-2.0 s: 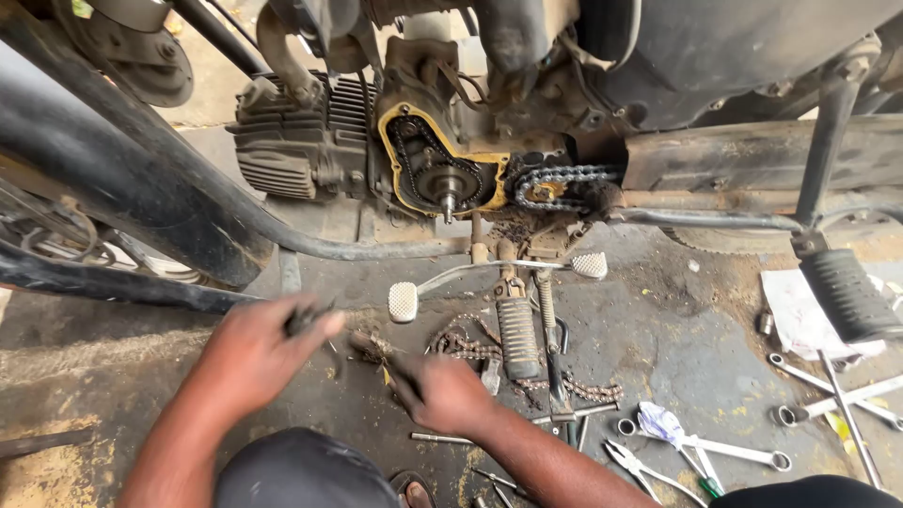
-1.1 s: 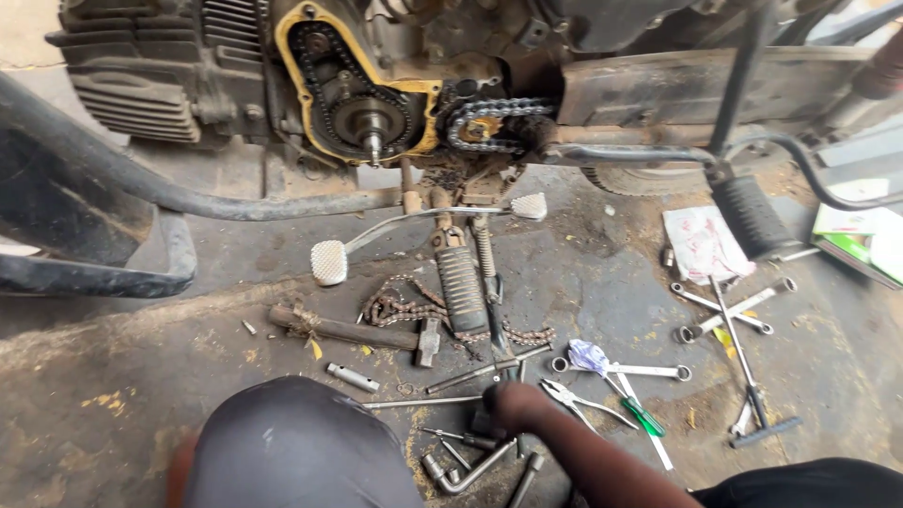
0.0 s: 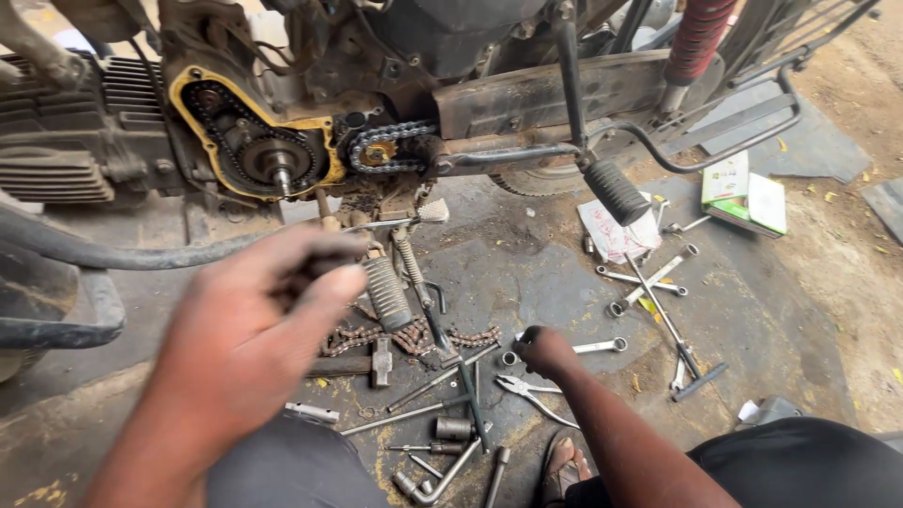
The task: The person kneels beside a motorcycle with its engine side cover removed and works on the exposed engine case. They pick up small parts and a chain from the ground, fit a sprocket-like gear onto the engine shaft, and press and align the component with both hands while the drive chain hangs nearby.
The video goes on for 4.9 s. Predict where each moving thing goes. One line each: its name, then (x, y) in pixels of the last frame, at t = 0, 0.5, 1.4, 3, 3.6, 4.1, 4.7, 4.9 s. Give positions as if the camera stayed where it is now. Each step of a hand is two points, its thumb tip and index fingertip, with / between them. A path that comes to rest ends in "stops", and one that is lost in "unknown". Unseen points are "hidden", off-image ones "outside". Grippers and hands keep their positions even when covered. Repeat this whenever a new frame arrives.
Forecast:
thin metal pick tool: hidden hidden (299, 447) hidden (231, 141) (232, 145) (221, 137) (214, 144)
left hand: (349, 275)/(359, 250) (294, 269)/(290, 267) (206, 266)/(211, 270) (193, 195)/(189, 189) (192, 170)/(178, 171) (184, 165)/(176, 169) stops
right hand: (513, 345)/(520, 347) (436, 431)/(443, 434) (291, 436)/(298, 425) (448, 389)/(434, 378) (265, 161)/(256, 131) (269, 157)/(261, 135) (257, 141)/(238, 125) (269, 163)/(249, 127)

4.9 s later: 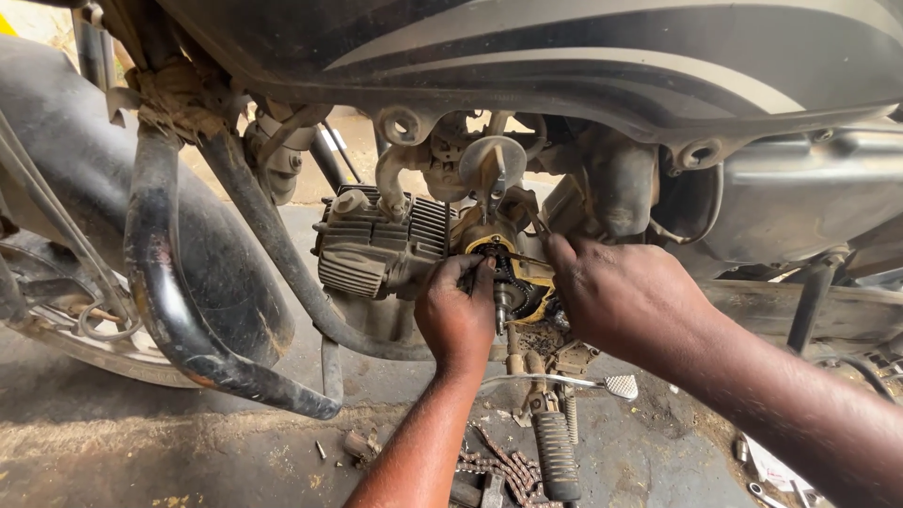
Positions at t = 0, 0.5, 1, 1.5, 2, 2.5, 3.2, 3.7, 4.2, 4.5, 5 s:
thin metal pick tool: (533, 261) (514, 254) stops
right hand: (574, 286)/(560, 255) (567, 277)/(546, 248) (563, 274)/(529, 248) (551, 271)/(527, 244) (525, 294)/(502, 281) (555, 276)/(550, 261) (536, 266)/(537, 255) (544, 273)/(546, 263) (540, 271)/(544, 263) (539, 273)/(539, 263) (536, 271)/(537, 267)

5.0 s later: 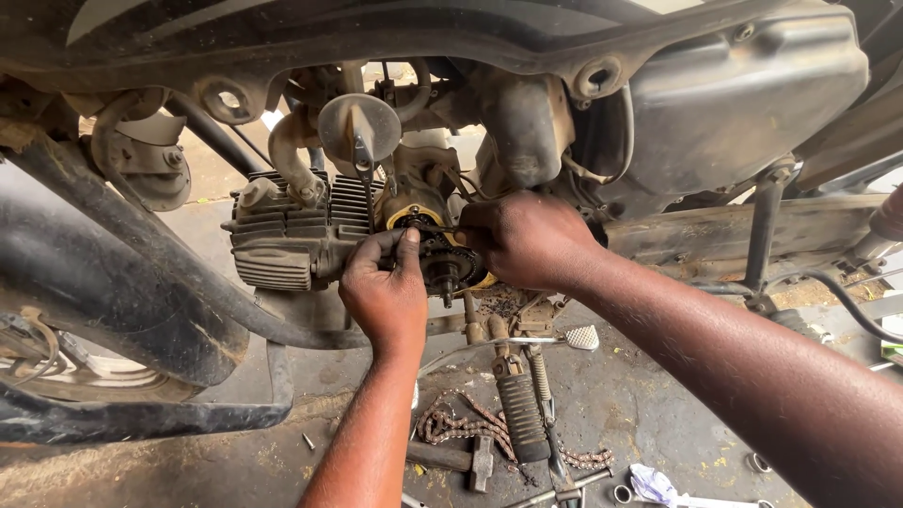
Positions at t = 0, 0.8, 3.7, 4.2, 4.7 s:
left hand: (412, 231)/(404, 240) (410, 229)/(401, 238) outside outside (374, 269)/(387, 262)

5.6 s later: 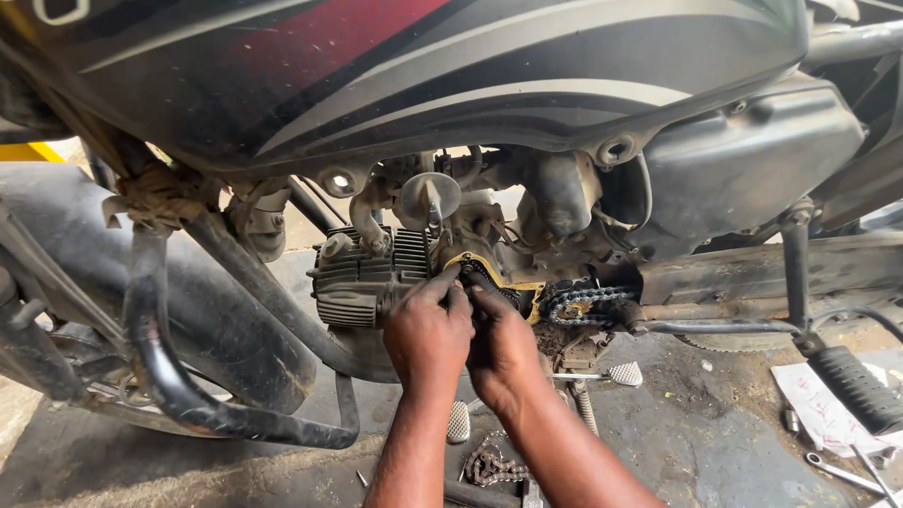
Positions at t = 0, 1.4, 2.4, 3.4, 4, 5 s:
left hand: (455, 286)/(452, 266) (458, 285)/(451, 273) (463, 276)/(449, 276) (482, 303)/(474, 291) (395, 294)/(395, 289) (397, 292)/(397, 287)
right hand: (478, 290)/(463, 274) (484, 300)/(478, 298) (489, 310)/(489, 320) (508, 311)/(510, 303) (505, 300)/(515, 297) (505, 304)/(517, 294)

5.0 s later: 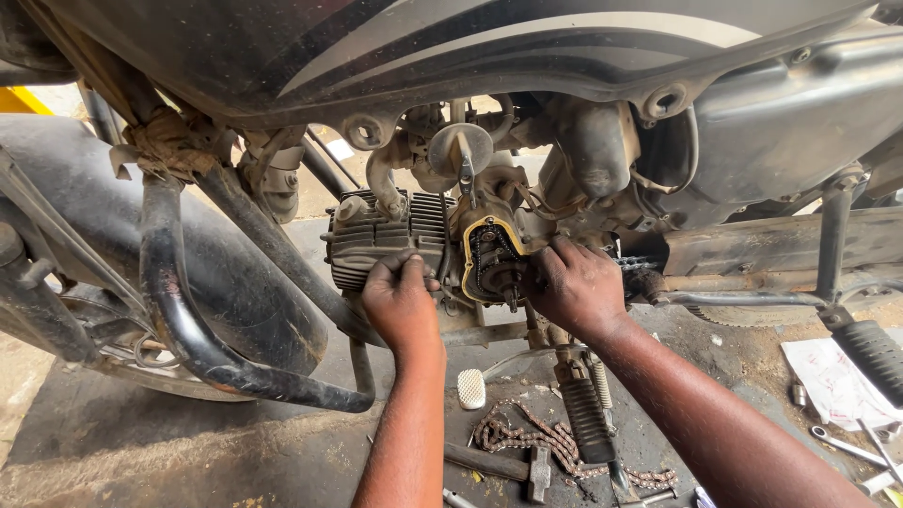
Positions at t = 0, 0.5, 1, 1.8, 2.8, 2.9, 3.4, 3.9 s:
left hand: (417, 259)/(418, 252) (425, 258)/(426, 254) (470, 266)/(473, 279) (432, 264)/(442, 280) (459, 265)/(450, 266) stops
right hand: (529, 275)/(543, 265) (526, 289)/(542, 269) (518, 321)/(530, 317) (466, 268)/(478, 249) (470, 269)/(478, 249) (473, 269)/(479, 249) (479, 279)/(479, 259) (467, 274)/(471, 249)

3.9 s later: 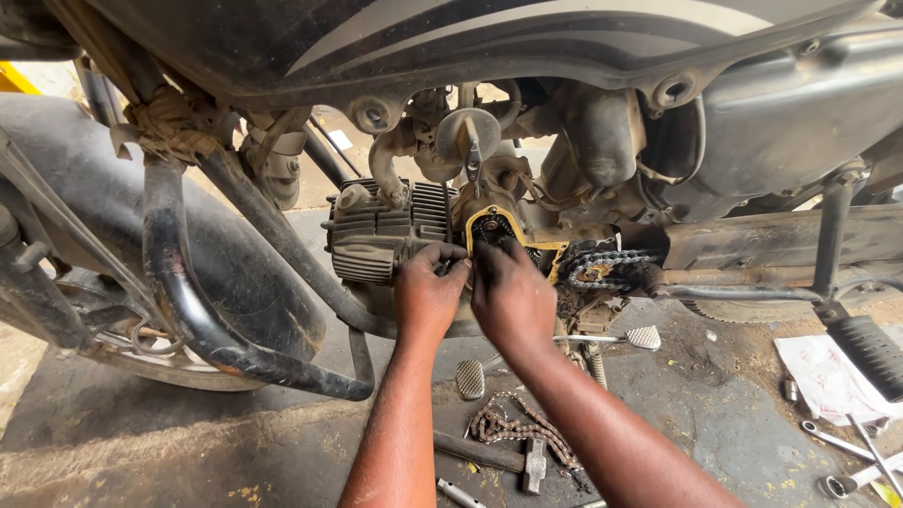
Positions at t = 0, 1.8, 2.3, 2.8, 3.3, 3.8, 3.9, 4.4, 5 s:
left hand: (466, 262)/(461, 256) (363, 482)/(375, 494) outside outside (382, 353)/(380, 358) (460, 256)/(462, 243) (465, 251)/(467, 238) (506, 229)/(489, 220) (499, 228)/(485, 222)

